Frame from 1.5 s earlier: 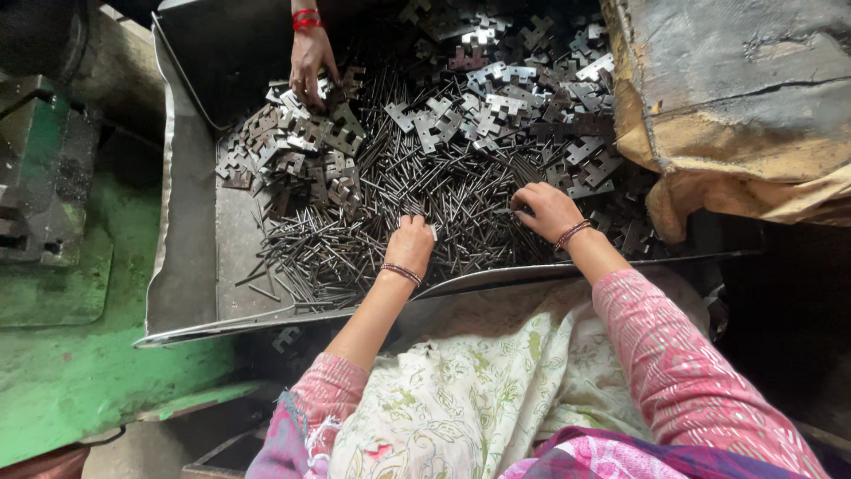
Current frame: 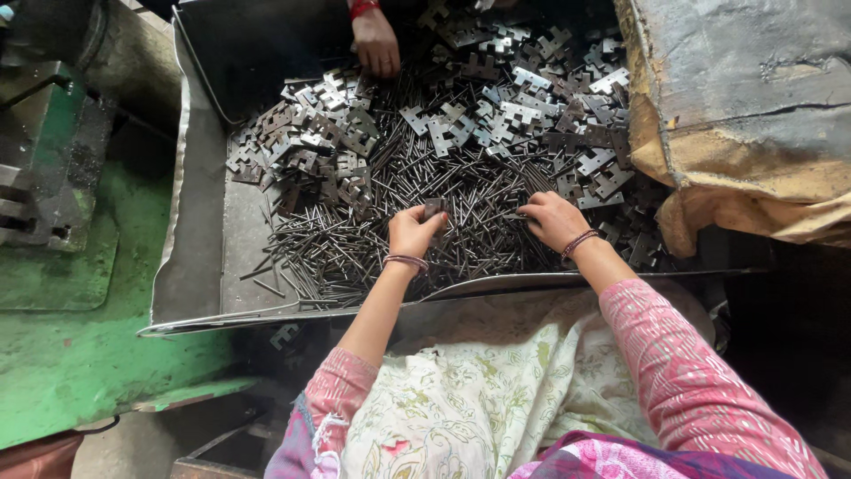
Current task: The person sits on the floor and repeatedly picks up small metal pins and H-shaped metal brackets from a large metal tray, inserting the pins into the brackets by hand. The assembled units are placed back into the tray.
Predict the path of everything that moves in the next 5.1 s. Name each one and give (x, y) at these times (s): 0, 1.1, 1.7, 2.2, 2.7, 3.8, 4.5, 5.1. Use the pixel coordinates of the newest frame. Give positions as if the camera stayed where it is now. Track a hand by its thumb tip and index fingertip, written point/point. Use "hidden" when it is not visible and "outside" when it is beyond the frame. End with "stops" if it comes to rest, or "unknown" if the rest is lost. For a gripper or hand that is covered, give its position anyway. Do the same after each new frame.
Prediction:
notched metal bracket: (433, 209) (443, 239) (450, 220) hidden hidden hidden hidden hidden
notched metal bracket: hidden hidden hidden (352, 207) (357, 206) (437, 215) (453, 230) (453, 230)
left hand: (440, 219)/(441, 217) (440, 231)/(449, 220) (448, 226)/(453, 207) (339, 212)/(333, 191) (344, 215)/(345, 207) (436, 216)/(429, 202) (442, 225)/(448, 211) (443, 224)/(448, 213)
right hand: (529, 224)/(521, 214) (444, 255)/(458, 221) (469, 234)/(462, 211) unknown

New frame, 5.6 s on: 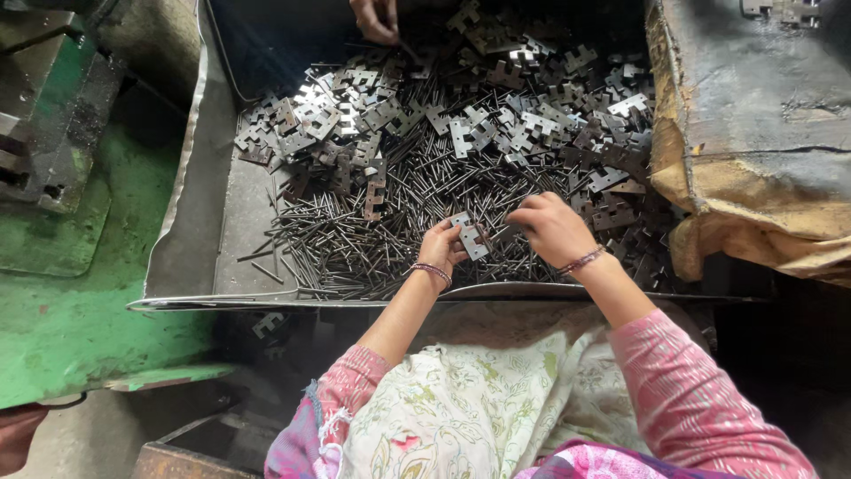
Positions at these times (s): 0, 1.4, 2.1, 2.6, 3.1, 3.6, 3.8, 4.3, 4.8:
notched metal bracket: hidden hidden (376, 193) (377, 160) (470, 233) (461, 209) (462, 218) (464, 233) (464, 238)
left hand: (457, 226)/(467, 217) (469, 229)/(477, 219) (377, 209)/(362, 195) (378, 180)/(385, 173) (461, 237)/(459, 234) (457, 214)/(454, 210) (471, 216)/(472, 205) (468, 229)/(460, 210) (457, 220)/(457, 201)
right hand: (528, 231)/(513, 223) (472, 261)/(478, 221) unknown

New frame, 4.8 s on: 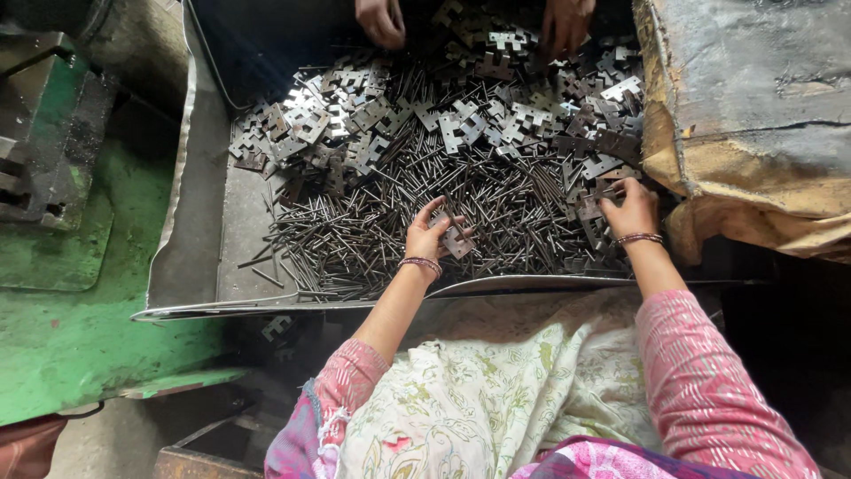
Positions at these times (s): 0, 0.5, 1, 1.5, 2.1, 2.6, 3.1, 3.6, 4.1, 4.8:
notched metal bracket: hidden (590, 202) (556, 208) (480, 231) (458, 233) hidden hidden hidden hidden hidden
thin metal pin: (452, 216) (458, 231) (457, 233) (456, 230) (452, 224) (458, 219) (453, 220) (456, 223) (459, 226) hidden
right hand: (603, 200)/(615, 187) (601, 205)/(601, 199) (559, 228)/(561, 218) (481, 238)/(487, 227) (464, 242)/(471, 233) (472, 237)/(484, 238) (544, 227)/(563, 201) (555, 217)/(550, 207) (554, 222)/(546, 203) (540, 242)/(529, 221)

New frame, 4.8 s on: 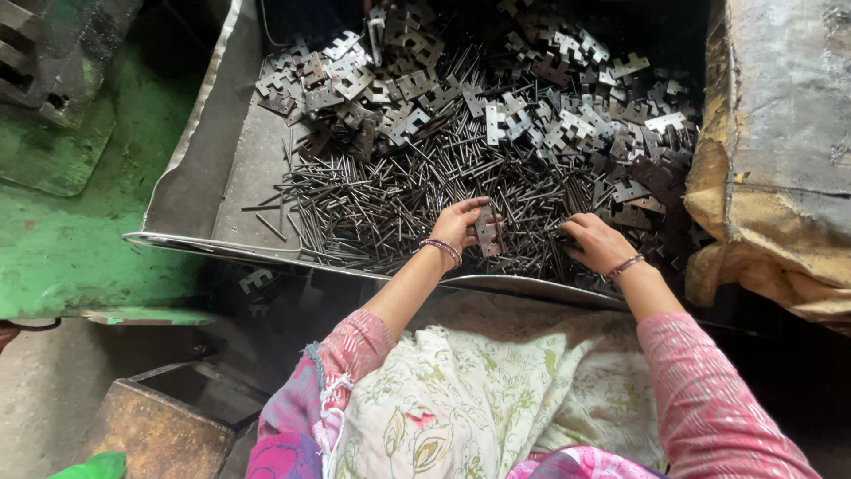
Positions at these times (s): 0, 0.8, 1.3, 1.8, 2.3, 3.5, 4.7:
notched metal bracket: (487, 230) (488, 212) (488, 221) (482, 221) (625, 176) hidden hidden
notched metal bracket: (565, 236) (495, 213) (492, 223) (485, 222) (628, 179) hidden hidden
left hand: (476, 209)/(489, 199) (476, 207)/(489, 199) (479, 209)/(490, 198) (478, 208)/(488, 195) (463, 198)/(470, 181) (459, 152)/(465, 140) (513, 165)/(512, 163)
right hand: (569, 250)/(564, 227) (495, 252)/(488, 244) (495, 273)/(483, 265) (480, 242)/(499, 205) (627, 204)/(633, 177) (592, 244)/(597, 216) (585, 246)/(587, 230)

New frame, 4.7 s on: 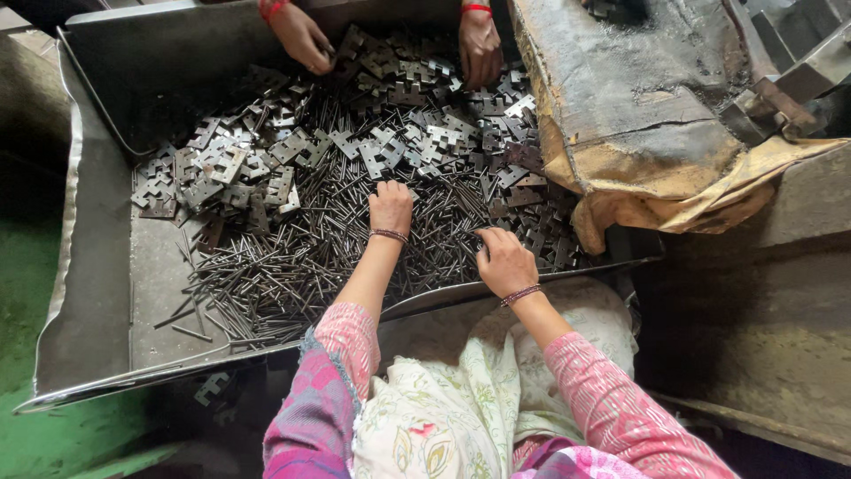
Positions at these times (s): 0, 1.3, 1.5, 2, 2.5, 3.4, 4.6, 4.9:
notched metal bracket: (410, 196) (397, 257) (398, 260) (399, 261) (387, 247) (395, 255) (400, 262) (402, 261)
notched metal bracket: hidden (525, 178) (517, 184) (441, 219) (391, 246) (400, 256) (406, 263) (408, 262)
left hand: (401, 197)/(399, 195) (397, 244)/(387, 222) (393, 239)/(389, 229) (388, 239)/(389, 229) (363, 235)/(386, 226) (391, 240)/(393, 229) stops
right hand: (482, 248)/(478, 233) (526, 201)/(521, 182) (524, 204)/(520, 189) (460, 222)/(451, 209) (408, 263)/(406, 241) (402, 276)/(397, 235) stops

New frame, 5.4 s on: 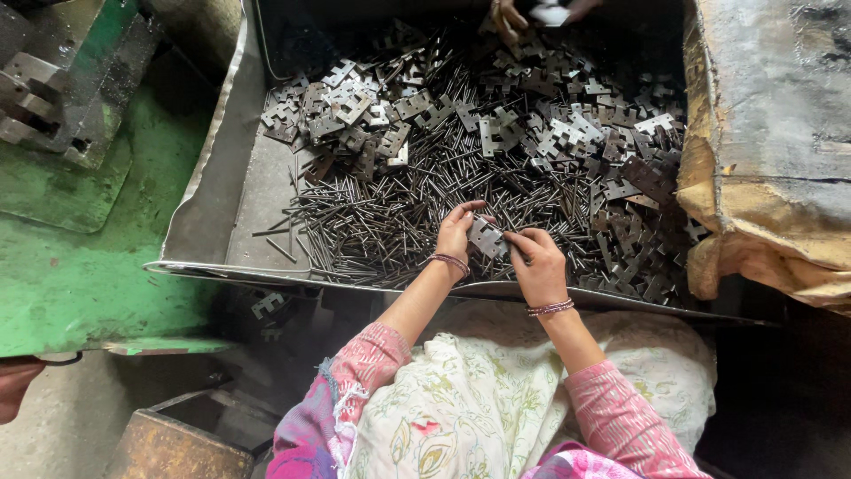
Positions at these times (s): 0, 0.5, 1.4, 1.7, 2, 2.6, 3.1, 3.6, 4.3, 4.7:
notched metal bracket: (487, 237) (491, 237) (824, 139) (844, 153) outside outside outside hidden hidden hidden
notched metal bracket: (491, 239) (495, 240) (834, 140) outside outside outside outside hidden hidden hidden
notched metal bracket: hidden hidden hidden hidden (391, 142) (531, 181) (525, 202) (518, 224) (512, 224) (510, 221)
left hand: (468, 212)/(483, 204) (476, 209)/(487, 204) (414, 150)/(408, 134) (406, 139)/(397, 125) (399, 163)/(395, 149) (523, 178)/(530, 169) (508, 181)/(507, 181) (527, 226)/(530, 211) (510, 212)/(514, 203) (499, 210)/(509, 201)
right hand: (513, 246)/(509, 231) (504, 248)/(510, 227) (818, 166)/(833, 138) (836, 182)/outside (736, 209)/(749, 184) (596, 259)/(595, 228) (590, 258)/(593, 228) (573, 252)/(580, 223) (622, 230)/(637, 222) (621, 223)/(620, 214)

